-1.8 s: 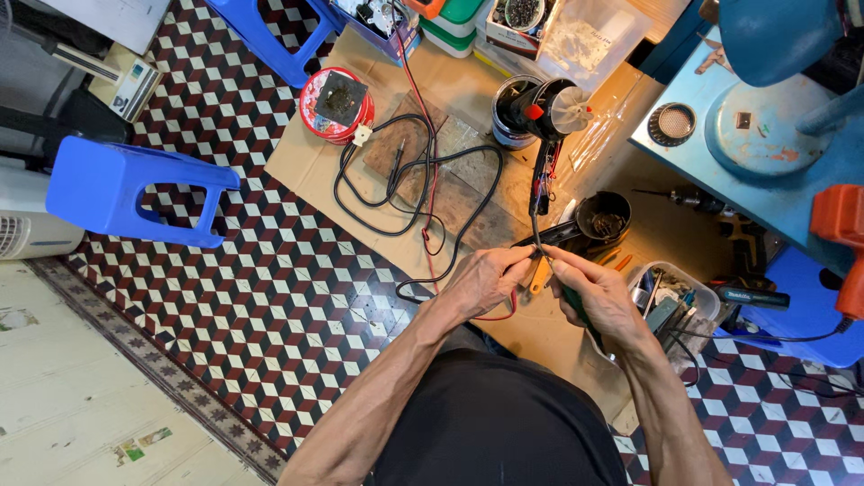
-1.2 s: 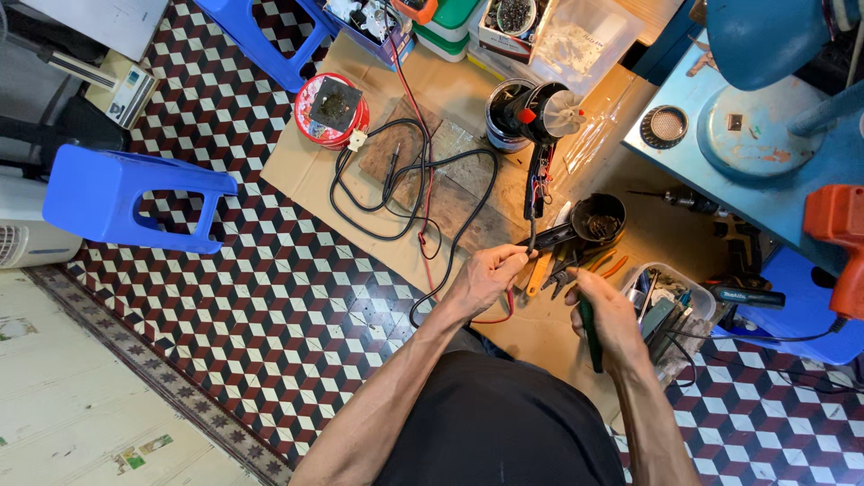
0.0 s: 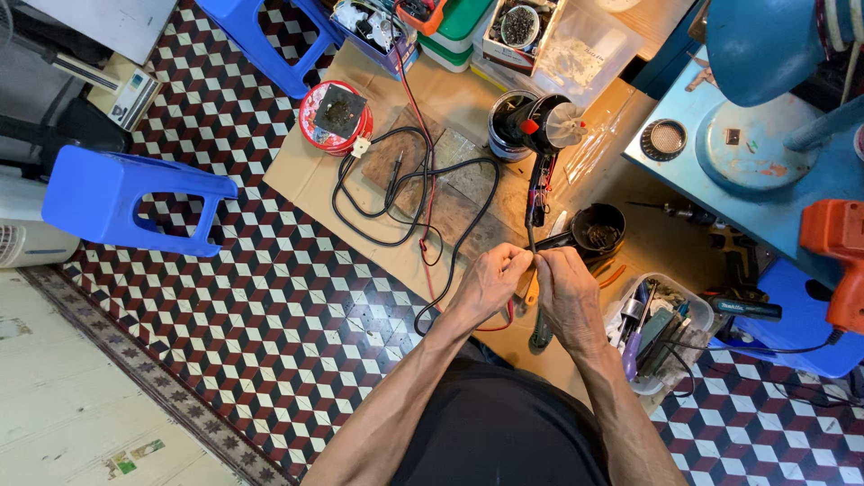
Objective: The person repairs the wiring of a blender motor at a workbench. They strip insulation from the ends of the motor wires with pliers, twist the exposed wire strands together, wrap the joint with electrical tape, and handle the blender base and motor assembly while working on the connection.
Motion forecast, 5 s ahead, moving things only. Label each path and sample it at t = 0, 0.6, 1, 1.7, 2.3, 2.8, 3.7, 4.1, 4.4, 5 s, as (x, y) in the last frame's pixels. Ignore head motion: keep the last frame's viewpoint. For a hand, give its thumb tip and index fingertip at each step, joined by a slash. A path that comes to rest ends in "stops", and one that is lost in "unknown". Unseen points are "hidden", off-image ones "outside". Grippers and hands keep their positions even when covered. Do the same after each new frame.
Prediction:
left hand: (527, 255)/(525, 262) (535, 260)/(533, 263) (525, 262)/(524, 275) (528, 243)/(523, 261) (521, 252)/(519, 266) (509, 253)/(502, 267) (496, 240)/(494, 255) (490, 245)/(485, 260) (488, 247)/(481, 263) (472, 268)/(470, 277)
right hand: (537, 262)/(539, 259) (554, 254)/(547, 264) (546, 253)/(539, 270) (542, 232)/(530, 261) (552, 231)/(555, 263) (558, 218)/(560, 242) (567, 184)/(567, 201) (572, 181)/(572, 196) (576, 178)/(577, 194) (615, 178)/(617, 187)

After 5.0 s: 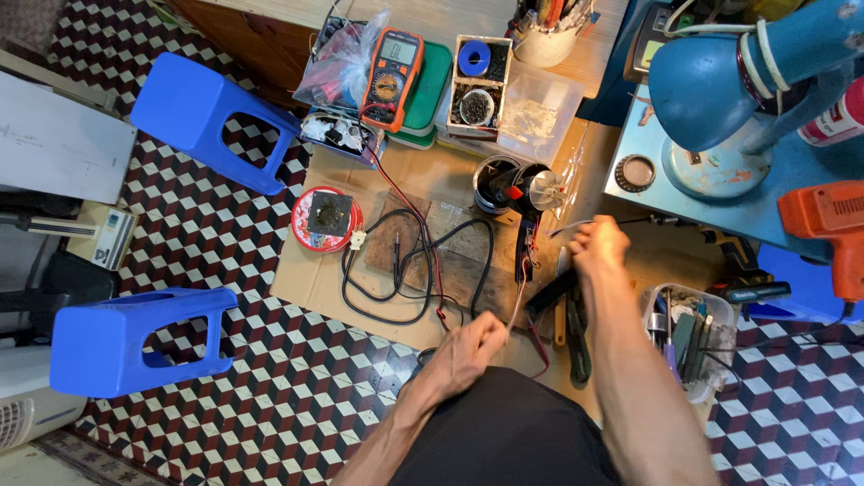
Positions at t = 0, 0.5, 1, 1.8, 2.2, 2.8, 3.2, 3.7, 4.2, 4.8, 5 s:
short blue wire piece: (574, 225) (611, 259) (604, 278) (582, 247) (568, 233) (542, 240) (566, 255) (597, 284) (621, 286) (647, 278) (647, 276)
left hand: (500, 333)/(499, 340) (493, 325)/(495, 311) (581, 260)/(594, 261) (569, 246)/(575, 248) (530, 217)/(537, 222) (524, 221)/(533, 228) (545, 246)/(553, 251) (580, 288)/(577, 305) (622, 234)/(623, 237) (613, 218)/(621, 228) (616, 219)/(622, 229)
right hand: (598, 209)/(603, 217) (656, 246)/(655, 280) (673, 259)/(650, 294) (608, 250)/(612, 234) (592, 263)/(604, 239) (575, 261)/(578, 250) (618, 248)/(606, 238) (627, 249)/(620, 248) (634, 244)/(623, 247) (638, 230)/(625, 237) (639, 230)/(626, 238)

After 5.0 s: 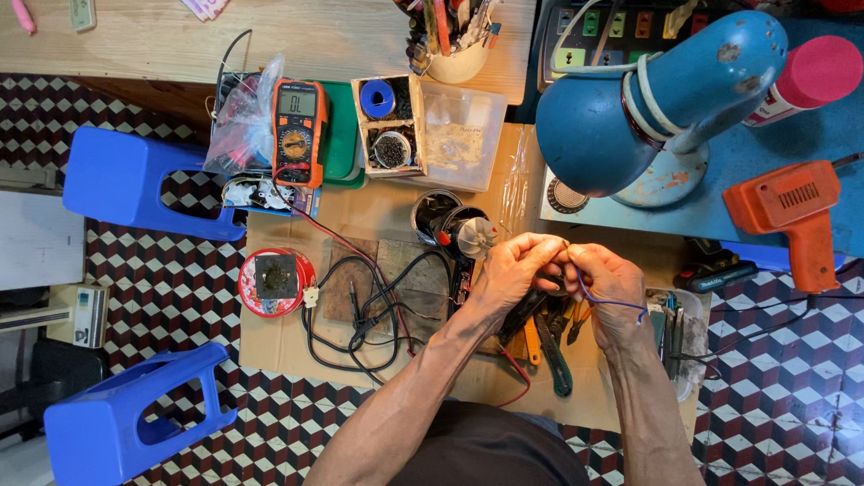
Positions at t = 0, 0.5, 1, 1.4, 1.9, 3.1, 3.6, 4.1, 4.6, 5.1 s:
short blue wire piece: (593, 298) (593, 299) (593, 301) (593, 304) (592, 305) (561, 277) (571, 286) (571, 281) (564, 282) (559, 281)
left hand: (551, 243)/(562, 248) (554, 243)/(562, 242) (553, 241)/(564, 245) (551, 239)/(563, 250) (548, 243)/(562, 245) (554, 259)/(549, 259) (565, 267)/(556, 267) (558, 266)/(566, 270) (552, 268)/(556, 268) (549, 273)/(552, 274)
right hand: (577, 250)/(566, 259) (576, 250)/(564, 257) (577, 250)/(564, 254) (578, 252)/(564, 255) (578, 252)/(563, 256) (569, 262)/(569, 263) (582, 265)/(579, 274) (585, 271)/(577, 273) (576, 271)/(563, 273) (569, 271)/(551, 283)

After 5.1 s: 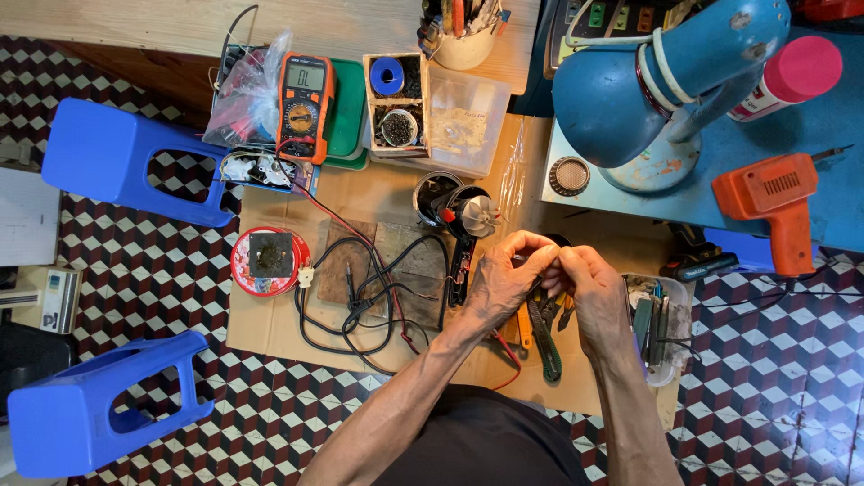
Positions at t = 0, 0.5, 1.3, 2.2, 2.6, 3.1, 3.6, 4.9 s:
right hand: (569, 251)/(551, 263) (571, 255)/(555, 263) (572, 246)/(551, 249) (571, 255)/(571, 262) (576, 259)/(571, 266) (574, 264)/(566, 268) (568, 261)/(558, 271) (572, 264)/(558, 265)

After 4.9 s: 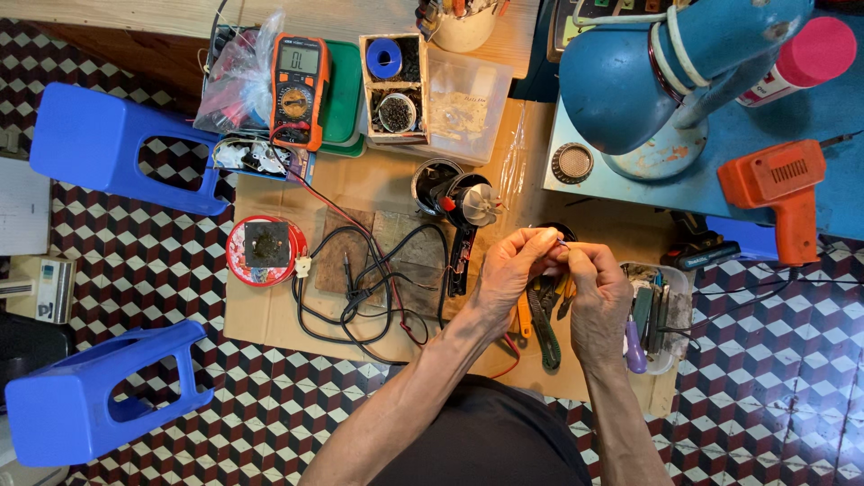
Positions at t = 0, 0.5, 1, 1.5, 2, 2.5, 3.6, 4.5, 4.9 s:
short blue wire piece: (562, 243) (561, 216) (563, 215) (568, 203) (567, 203) (562, 213) (565, 227) (583, 252) (574, 260)
left hand: (545, 233)/(556, 236) (553, 234)/(562, 236) (561, 229)/(572, 234) (560, 228)/(570, 231) (559, 230)/(565, 232) (570, 228)/(576, 226) (571, 233)/(579, 228) (571, 256)/(578, 244) (564, 250)/(572, 250)
right hand: (575, 252)/(560, 253) (573, 244)/(575, 240) (584, 247)/(585, 244) (591, 246)/(586, 240) (586, 244)/(574, 243) (589, 248)/(585, 246) (604, 252)/(590, 251) (595, 252)/(589, 250) (580, 256)/(577, 255)

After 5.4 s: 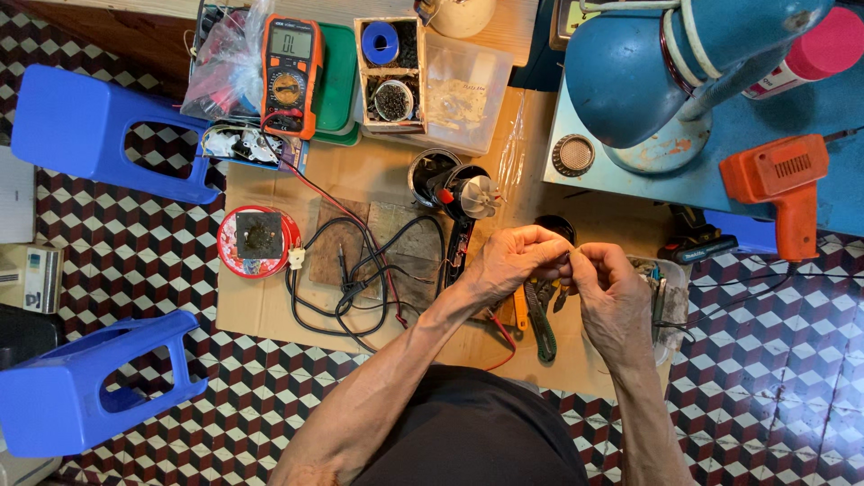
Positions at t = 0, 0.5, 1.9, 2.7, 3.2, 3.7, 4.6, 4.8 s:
short blue wire piece: (570, 258) (568, 262) (570, 259) (539, 270) (541, 261) (556, 261) (560, 289) (568, 295)
left hand: (557, 243)/(567, 250) (560, 252)/(562, 257) (562, 248)/(567, 250) (532, 235)/(532, 232) (538, 243)/(535, 241) (553, 241)/(551, 245) (500, 177)/(508, 182) (521, 180)/(526, 189)
right hand: (576, 257)/(572, 255) (574, 260)/(570, 258) (582, 253)/(570, 253) (582, 252)/(558, 260) (549, 253)/(546, 266) (566, 260)/(556, 270) (566, 307)/(551, 317) (571, 318)/(558, 320)

